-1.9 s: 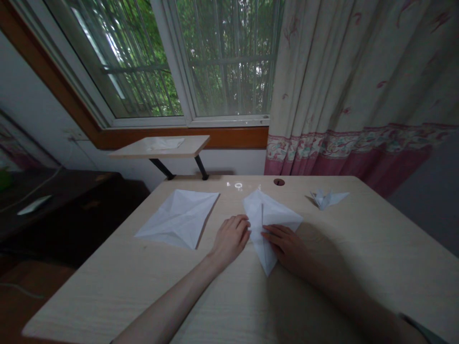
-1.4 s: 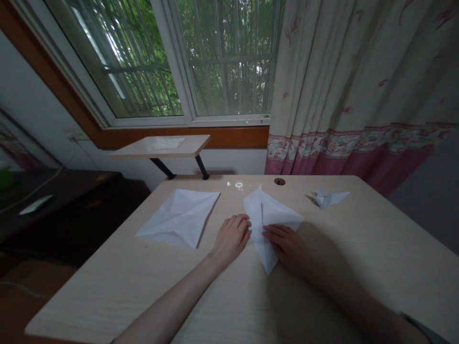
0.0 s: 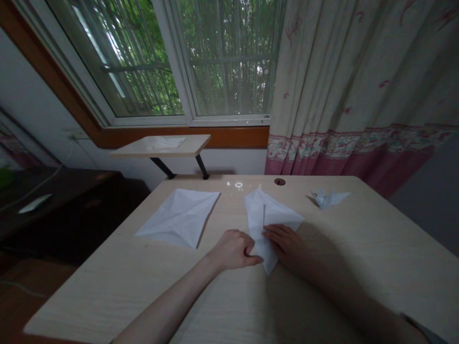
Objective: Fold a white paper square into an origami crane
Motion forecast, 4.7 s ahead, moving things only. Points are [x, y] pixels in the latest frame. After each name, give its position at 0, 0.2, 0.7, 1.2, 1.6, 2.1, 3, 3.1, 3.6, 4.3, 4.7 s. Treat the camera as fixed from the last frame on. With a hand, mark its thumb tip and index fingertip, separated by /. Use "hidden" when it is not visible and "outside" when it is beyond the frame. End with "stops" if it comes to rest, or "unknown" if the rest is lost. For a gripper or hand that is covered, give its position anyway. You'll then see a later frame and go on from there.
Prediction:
white paper square: [269, 223] [269, 222] [269, 223] [269, 223] [269, 223] [269, 222] [265, 221] [263, 221] [263, 221] [262, 220] [261, 217]
left hand: [260, 261]/[245, 257] [263, 270]/[247, 264] [266, 269]/[247, 264] [258, 241]/[256, 244] [257, 241]/[257, 244] [257, 242]/[259, 243] [255, 235]/[256, 233] [256, 236]/[256, 237] [263, 247]/[266, 243] [262, 241]/[263, 235] [264, 244]/[257, 225]

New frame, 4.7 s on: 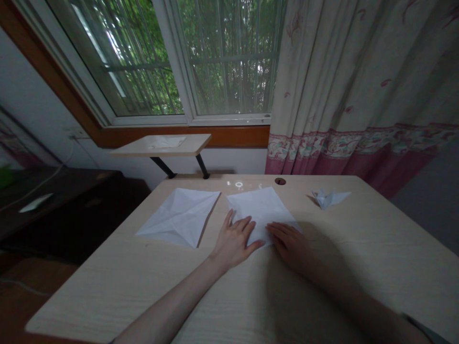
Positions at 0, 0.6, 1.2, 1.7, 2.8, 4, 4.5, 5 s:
left hand: [264, 243]/[258, 225] [263, 247]/[258, 239] [249, 227]/[248, 228] [253, 230]/[253, 231] [253, 236]/[258, 229] [253, 237]/[259, 228] [257, 238]/[261, 231] [261, 244]/[265, 232]
right hand: [279, 238]/[266, 230] [279, 241]/[266, 236] [279, 233]/[273, 227] [283, 225]/[286, 214] [279, 232]/[270, 228] stops

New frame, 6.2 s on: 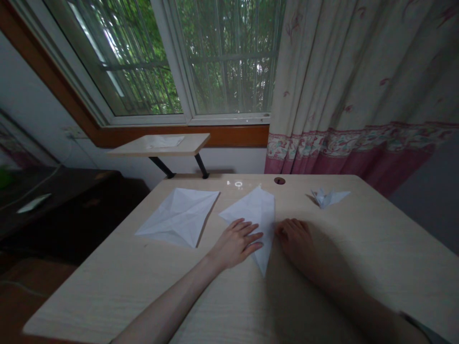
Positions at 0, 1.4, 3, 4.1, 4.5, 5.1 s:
left hand: [261, 247]/[264, 237] [258, 242]/[263, 235] [253, 238]/[261, 230] [254, 238]/[261, 231] [256, 243]/[261, 237] [258, 243]/[262, 239]
right hand: [286, 230]/[281, 235] [277, 246]/[273, 250] unknown

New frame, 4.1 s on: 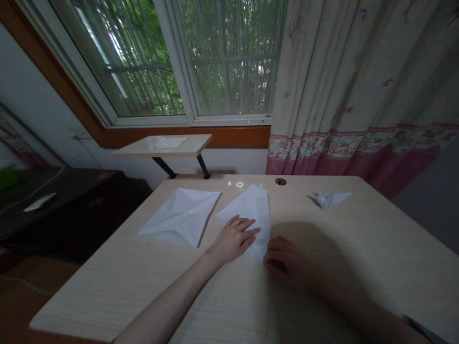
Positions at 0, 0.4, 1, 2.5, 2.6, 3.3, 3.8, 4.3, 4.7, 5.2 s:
white paper square: [253, 214] [255, 216] [256, 216] [263, 213] [263, 213] [264, 214] stops
left hand: [254, 238]/[261, 232] [257, 243]/[262, 237] [258, 243]/[263, 239] [255, 233]/[254, 228] [253, 230]/[251, 227] [253, 235]/[263, 227] [251, 235]/[263, 229] [253, 238]/[265, 226] [251, 236]/[263, 224] [248, 234]/[259, 221]
right hand: [269, 262]/[269, 269] [276, 239]/[270, 241] [278, 240]/[266, 236] [279, 230]/[274, 236] [279, 231]/[274, 235] [278, 232]/[273, 228] [279, 236]/[271, 227] [278, 235]/[270, 225] [279, 235]/[270, 227] [280, 241]/[269, 233]

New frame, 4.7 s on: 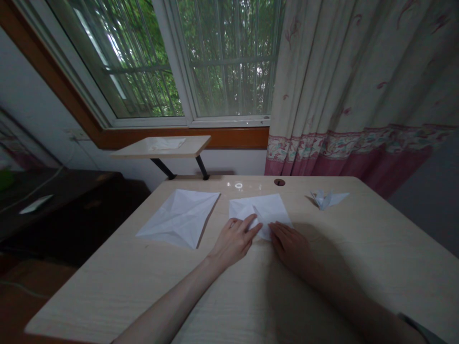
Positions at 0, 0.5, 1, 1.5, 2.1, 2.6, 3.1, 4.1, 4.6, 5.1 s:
white paper square: [263, 215] [266, 214] [267, 217] [272, 220] stops
left hand: [250, 237]/[262, 225] [248, 235]/[258, 222] [248, 234]/[257, 223] [247, 237]/[258, 229] [247, 239]/[260, 234] [247, 239]/[260, 232] [249, 237]/[257, 232] [252, 231]/[250, 228] [255, 238]/[249, 237] [261, 252]/[246, 250]
right hand: [278, 236]/[269, 228] [279, 242]/[268, 234] [277, 244]/[267, 239] [279, 241]/[264, 237] [278, 242]/[266, 237] [279, 242]/[264, 234] stops

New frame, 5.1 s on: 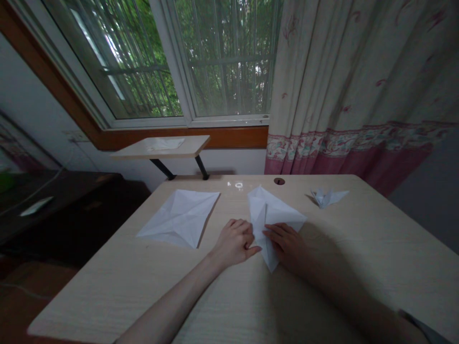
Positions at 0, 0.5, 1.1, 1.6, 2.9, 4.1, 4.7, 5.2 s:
left hand: [262, 251]/[246, 250] [264, 265]/[248, 258] [271, 278]/[255, 265] [261, 242]/[256, 245] [260, 242]/[259, 242] [258, 236]/[255, 234] [251, 233]/[255, 231] [238, 223]/[246, 219]
right hand: [278, 241]/[263, 234] [279, 241]/[263, 234] [278, 241]/[264, 234] [277, 240]/[264, 234] [276, 238]/[263, 231] [278, 240]/[263, 234] [280, 240]/[266, 234] [293, 217]/[284, 214]

